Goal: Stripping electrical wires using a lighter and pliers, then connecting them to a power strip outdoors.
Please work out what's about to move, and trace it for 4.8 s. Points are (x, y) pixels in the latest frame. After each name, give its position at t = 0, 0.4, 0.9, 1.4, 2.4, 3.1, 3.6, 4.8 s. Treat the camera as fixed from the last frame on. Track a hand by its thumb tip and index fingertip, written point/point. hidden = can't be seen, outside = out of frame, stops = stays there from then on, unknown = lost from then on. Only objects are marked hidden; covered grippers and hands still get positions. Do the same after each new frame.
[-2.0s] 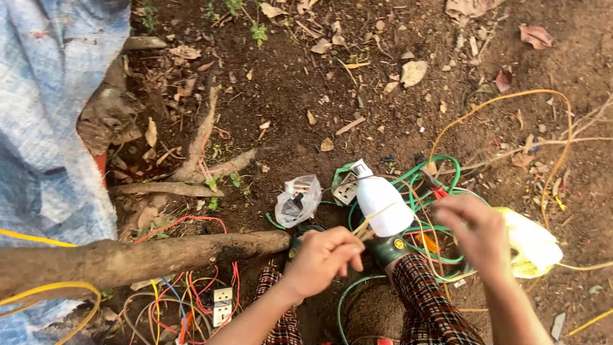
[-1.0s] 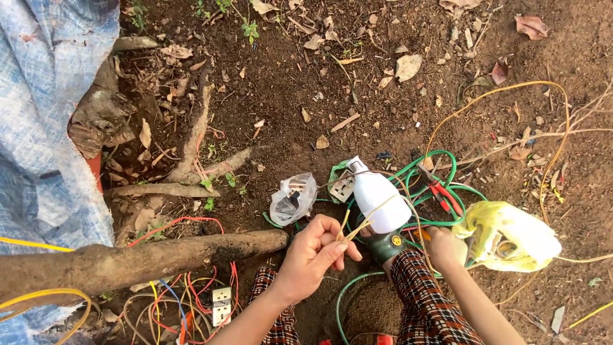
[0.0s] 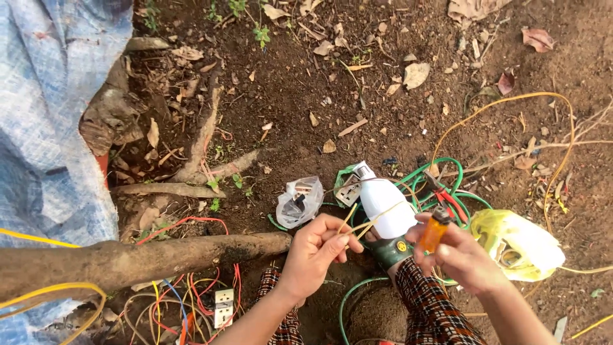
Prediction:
yellow electrical wire: (363, 227) (365, 228) (368, 239) (367, 240) (364, 240) (361, 241) (362, 239) (367, 241)
orange lighter: (434, 230) (402, 241) (386, 251) stops
left hand: (346, 239)/(350, 235) (350, 238)/(358, 232) (356, 249)/(362, 246) (358, 249)/(365, 247) stops
right hand: (436, 248)/(415, 218) (401, 233)/(388, 227) (394, 226)/(377, 248) (388, 228)/(370, 244) (391, 226)/(368, 242) (395, 228)/(372, 241) (395, 230)/(370, 241) (394, 231)/(372, 247)

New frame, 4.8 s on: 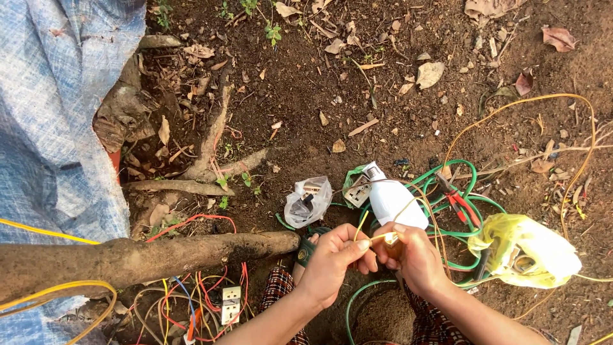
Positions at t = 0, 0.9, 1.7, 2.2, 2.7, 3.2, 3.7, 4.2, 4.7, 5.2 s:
yellow electrical wire: (371, 239) (372, 239) (373, 237) (371, 236) (367, 246) (367, 246) (365, 254) (356, 256) (343, 246) (352, 252)
orange lighter: (392, 245) (392, 242) (391, 244) (394, 244) (431, 206) (434, 214) (437, 222) stops
red-handled pliers: (456, 199) (456, 199) (456, 199) (456, 199) (456, 199) (456, 199) (448, 198) (397, 242) (369, 255) (375, 246)
left hand: (364, 243)/(366, 246) (365, 248)/(366, 248) (364, 246)/(363, 246) (361, 244)/(363, 245) (349, 236)/(352, 237) (347, 237)/(351, 238) (342, 235)/(349, 235) (348, 232)/(353, 226) (338, 223)/(342, 224) (347, 231)/(350, 230)
right hand: (399, 230)/(376, 245) (397, 224)/(376, 239) (397, 225)/(375, 239) (397, 226)/(377, 242) (437, 193)/(421, 189) (425, 219)/(428, 208) (449, 208)/(451, 212) (421, 239)/(413, 242) (395, 262)/(383, 261) (389, 253)/(379, 244)

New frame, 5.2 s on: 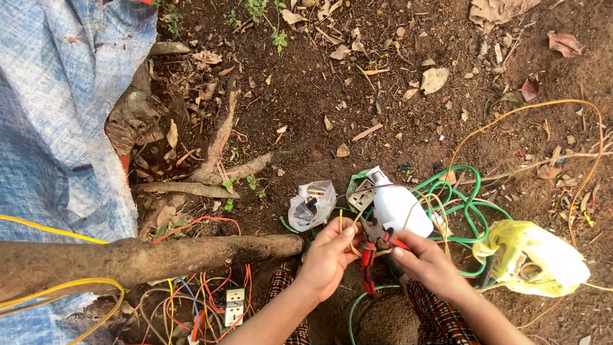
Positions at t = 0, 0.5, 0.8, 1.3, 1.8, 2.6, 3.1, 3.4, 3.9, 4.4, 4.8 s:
yellow electrical wire: (357, 252) (359, 251) (365, 254) (363, 253) (348, 245) (365, 245) (365, 247) (365, 247) (361, 247) (358, 241) (353, 240)
red-handled pliers: (377, 246) (380, 242) (392, 244) (386, 242) (390, 250) (405, 264) (409, 268) (409, 269) (401, 267) (395, 258) (383, 263)
left hand: (352, 230)/(355, 230) (351, 228)/(355, 225) (349, 228)/(354, 230) (348, 232)/(351, 233) (359, 250)/(362, 254) (368, 272)/(362, 269) (363, 272)/(361, 276) (362, 274)/(360, 278) (374, 278)/(348, 284) (374, 264)/(356, 268) (373, 256)/(348, 270)
right hand: (395, 253)/(384, 244) (379, 274)/(390, 274) (395, 277)/(396, 273) (398, 268)/(369, 234) (387, 262)/(378, 246) (383, 270)/(379, 262) (385, 270)/(379, 256) (382, 267)/(382, 262) (378, 274)/(369, 267) (383, 271)/(373, 261) (381, 286)/(360, 270)

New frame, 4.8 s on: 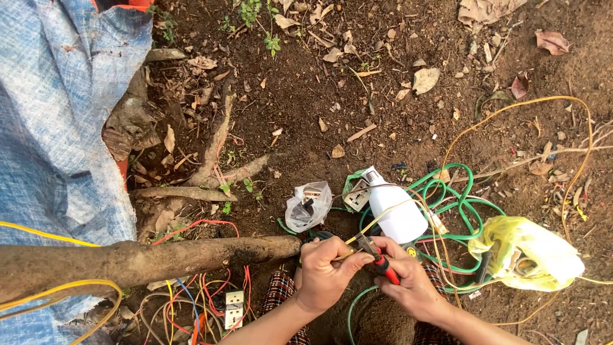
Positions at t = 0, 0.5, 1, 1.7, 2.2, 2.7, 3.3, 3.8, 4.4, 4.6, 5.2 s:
yellow electrical wire: (351, 241) (352, 248) (351, 253) (357, 251) (355, 246) (352, 248) (358, 248) (366, 249) (356, 263) (356, 263) (359, 248)
red-handled pliers: (379, 261) (381, 254) (382, 261) (383, 263) (380, 270) (378, 273) (377, 269) (380, 266) (383, 272) stops
left hand: (370, 256)/(346, 271) (354, 255)/(357, 261) (357, 263)/(362, 271) (357, 272)/(361, 271) (373, 275)/(351, 274) (374, 274)/(348, 280) (370, 273)/(359, 277) (360, 268)/(367, 273) (356, 274)/(364, 284) (359, 275)/(365, 285) (364, 276)/(359, 277)
right hand: (379, 287)/(358, 271) (387, 276)/(362, 253) (390, 274)/(371, 257) (386, 268)/(377, 261) (375, 290)/(364, 284) (372, 304)/(353, 293) (375, 291)/(360, 283) (390, 274)/(367, 252) (383, 271)/(368, 250) (382, 270)/(372, 252) (385, 270)/(369, 247)

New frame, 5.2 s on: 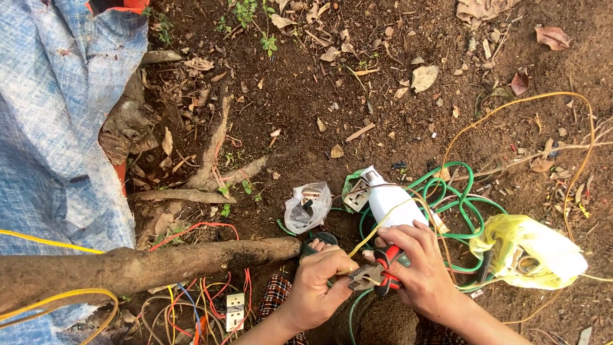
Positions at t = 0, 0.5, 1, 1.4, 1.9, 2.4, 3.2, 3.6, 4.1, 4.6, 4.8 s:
yellow electrical wire: (355, 251) (357, 252) (359, 261) (357, 256) (354, 263) (351, 264) (353, 255) (349, 253) (356, 254) (358, 250) (362, 264)
red-handled pliers: (380, 274) (383, 277) (380, 280) (379, 276) (378, 277) (380, 277) (372, 285) (401, 262) (393, 256) (400, 245) (392, 237)
left hand: (361, 279)/(356, 281) (361, 280)/(359, 283) (354, 281)/(358, 289) (356, 277)/(361, 282) (350, 272)/(353, 287) (350, 273)/(354, 286) (367, 299)/(346, 298) (349, 271)/(321, 288) (336, 259)/(353, 258) (361, 267)/(370, 275) (372, 274)/(364, 292)
right hand: (383, 272)/(366, 250) (384, 272)/(371, 257) (377, 277)/(370, 258) (386, 276)/(384, 270) (382, 276)/(374, 262) (383, 277)/(379, 268) (366, 293)/(363, 285) (379, 280)/(368, 267) (381, 276)/(368, 248) (376, 272)/(368, 251) (368, 275)/(363, 268)

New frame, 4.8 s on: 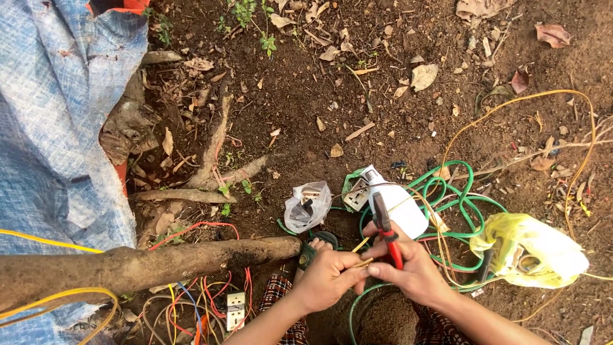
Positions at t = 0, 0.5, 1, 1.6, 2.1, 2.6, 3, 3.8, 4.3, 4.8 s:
yellow electrical wire: (362, 261) (366, 256) (351, 236) (357, 240) (356, 242) (361, 243) stops
orange lighter: (437, 221) (437, 221) (437, 221) (437, 221) (444, 220) (371, 238) (371, 251) (368, 248) stops
red-handled pliers: (387, 231) (405, 222) (459, 190) (460, 205) stops
left hand: (371, 270)/(364, 288) (360, 259)/(370, 265) (340, 246)/(350, 249) (337, 239)/(343, 240) (341, 243)/(345, 247) (350, 247)/(353, 252) (354, 253)/(358, 256) stops
right hand: (368, 271)/(363, 265) (380, 265)/(383, 264) (444, 206)/(448, 206) (440, 215)/(441, 219) (440, 215)/(449, 213) (371, 232)/(363, 235) (382, 233)/(367, 244) (384, 235)/(367, 249) (383, 237)/(368, 254) (384, 235)/(370, 253)

